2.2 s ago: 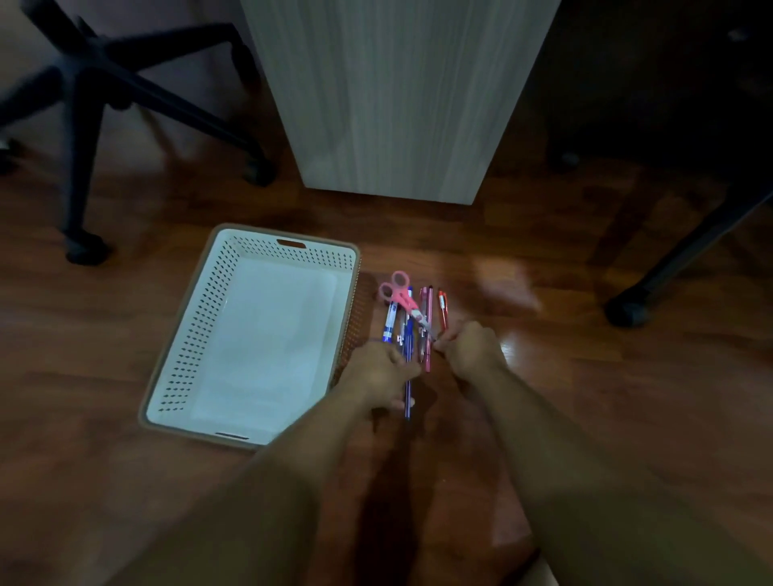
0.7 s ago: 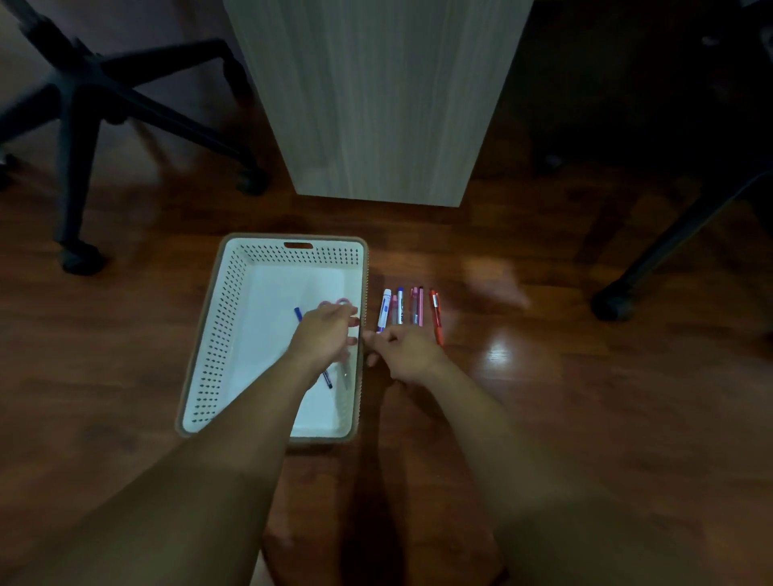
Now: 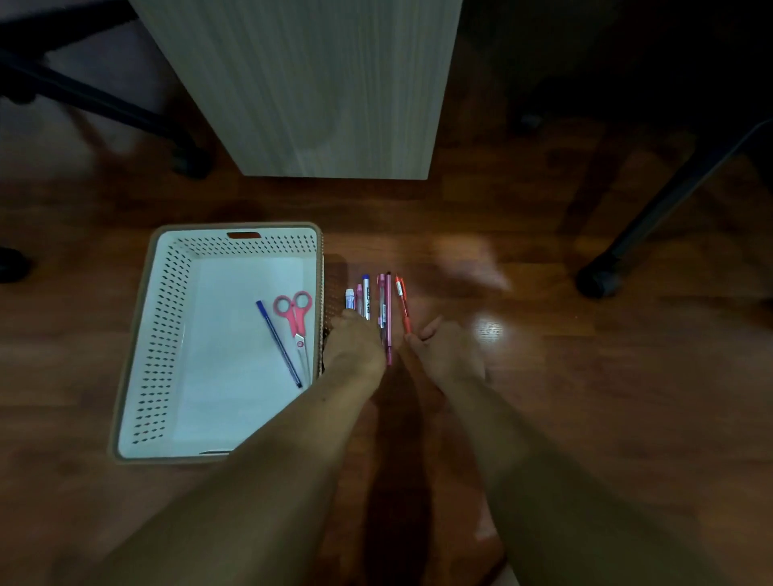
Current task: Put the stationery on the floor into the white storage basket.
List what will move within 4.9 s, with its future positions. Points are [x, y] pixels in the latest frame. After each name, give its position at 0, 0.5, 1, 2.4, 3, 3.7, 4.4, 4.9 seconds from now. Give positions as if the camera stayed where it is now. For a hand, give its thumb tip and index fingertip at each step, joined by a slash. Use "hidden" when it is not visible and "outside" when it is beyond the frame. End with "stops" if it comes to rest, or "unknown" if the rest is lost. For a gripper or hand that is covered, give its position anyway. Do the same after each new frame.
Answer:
white marker with blue cap: [350, 302] [358, 297] [237, 350] [240, 356] stops
red pen: [403, 304] [405, 287] [288, 281] [266, 335] stops
clear pen with pink cap: [359, 300] [359, 300] hidden [361, 315] [291, 248] [212, 307] [233, 304] [233, 304]
thin solid pink pen: [389, 318] [389, 318] [389, 318] [407, 313] [372, 258] [278, 321] stops
white pen with blue grip: [367, 302] [367, 302] [367, 302] [367, 302] [367, 302] [367, 302] [372, 296] [364, 253]
clear pen with pink cap: [382, 304] [382, 304] [382, 304] [382, 304] [382, 304] [382, 304] [397, 294] [389, 267]
left hand: [353, 338]/[342, 319] [371, 311]/[360, 317] [248, 355]/[250, 355] [379, 383]/[362, 370] [324, 281]/[327, 301] [265, 300]/[255, 325] [362, 338]/[365, 338] [374, 289]/[374, 306]
right hand: [410, 337]/[419, 344] [397, 319]/[406, 334] [288, 314]/[311, 337] [393, 348]/[411, 362] [359, 298]/[364, 318] [336, 303]/[347, 339] [395, 326]/[402, 335] [380, 304]/[391, 309]

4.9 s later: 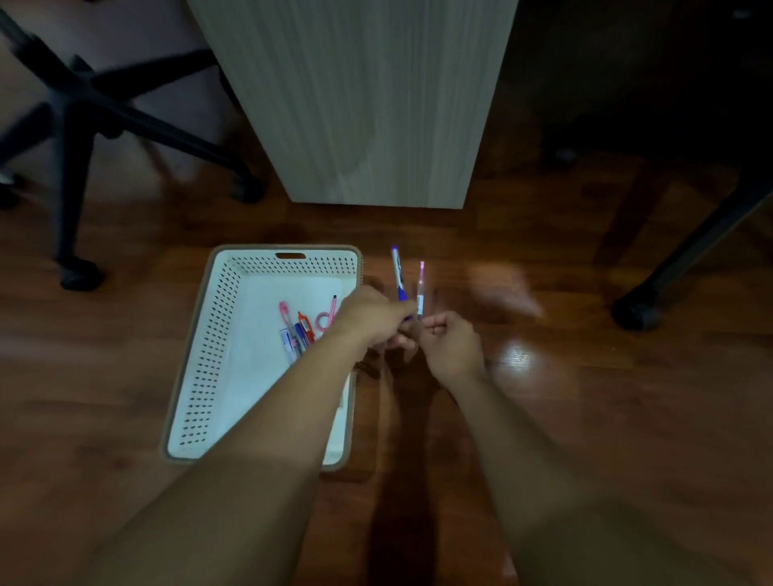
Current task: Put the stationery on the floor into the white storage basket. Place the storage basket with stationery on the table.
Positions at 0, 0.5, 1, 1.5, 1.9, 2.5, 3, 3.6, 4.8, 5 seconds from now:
white storage basket: [266, 353] [266, 353] [266, 353] [266, 353] [357, 341] [362, 290] [185, 63] hidden hidden hidden
white pen with blue grip: [399, 275] [269, 308] [265, 338] outside stops
clear pen with pink cap: [420, 290] [293, 291] outside stops
left hand: [409, 310]/[408, 326] [294, 331]/[287, 353] [252, 312]/[262, 317] [252, 321]/[218, 310] [296, 339]/[302, 335] [302, 324]/[307, 309] [84, 219]/[119, 174] unknown
right hand: [414, 324]/[423, 330] [315, 328]/[321, 325] [320, 329]/[319, 335] [367, 309]/[373, 315] [438, 320]/[439, 311] [436, 313]/[423, 290] [407, 222]/[380, 180] unknown

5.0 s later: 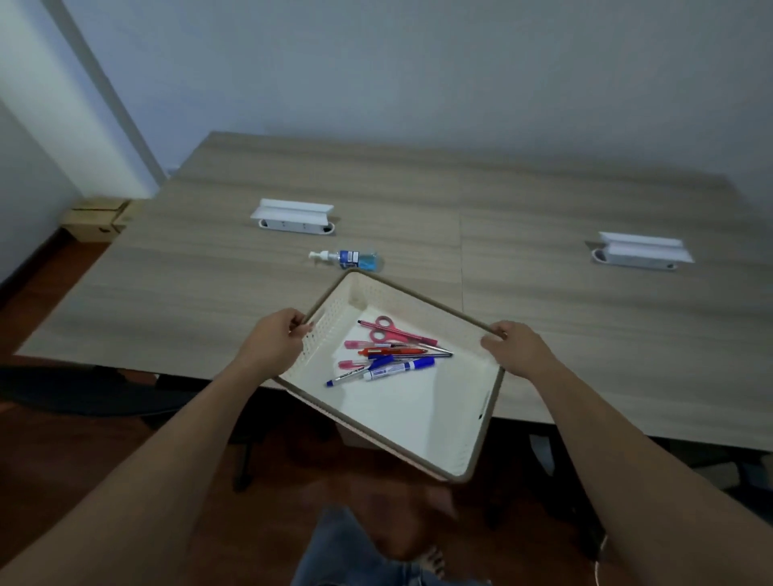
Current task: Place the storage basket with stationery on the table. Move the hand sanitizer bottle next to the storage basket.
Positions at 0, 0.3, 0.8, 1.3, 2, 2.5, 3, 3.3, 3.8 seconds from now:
white storage basket: [389, 372] [395, 304] [422, 257] [441, 252] [433, 253] stops
blue hand sanitizer pump bottle: [350, 260] [350, 260] [350, 260] [350, 260] [350, 260] [350, 260] [352, 251] [355, 224] [364, 220]
left hand: [306, 325]/[303, 332] [319, 287]/[316, 291] [360, 247]/[359, 252] [378, 260]/[381, 257] [377, 264]/[379, 262] [327, 256]/[326, 272] [321, 238]/[318, 230] [345, 203]/[347, 197] [365, 216]/[356, 208]
right hand: [483, 340]/[485, 342] [480, 306]/[471, 312] [490, 266]/[482, 259] [492, 251]/[491, 244] [477, 251]/[476, 246] [435, 233]/[441, 228] [356, 239]/[357, 234] [358, 223]/[362, 218] [385, 226]/[391, 220]

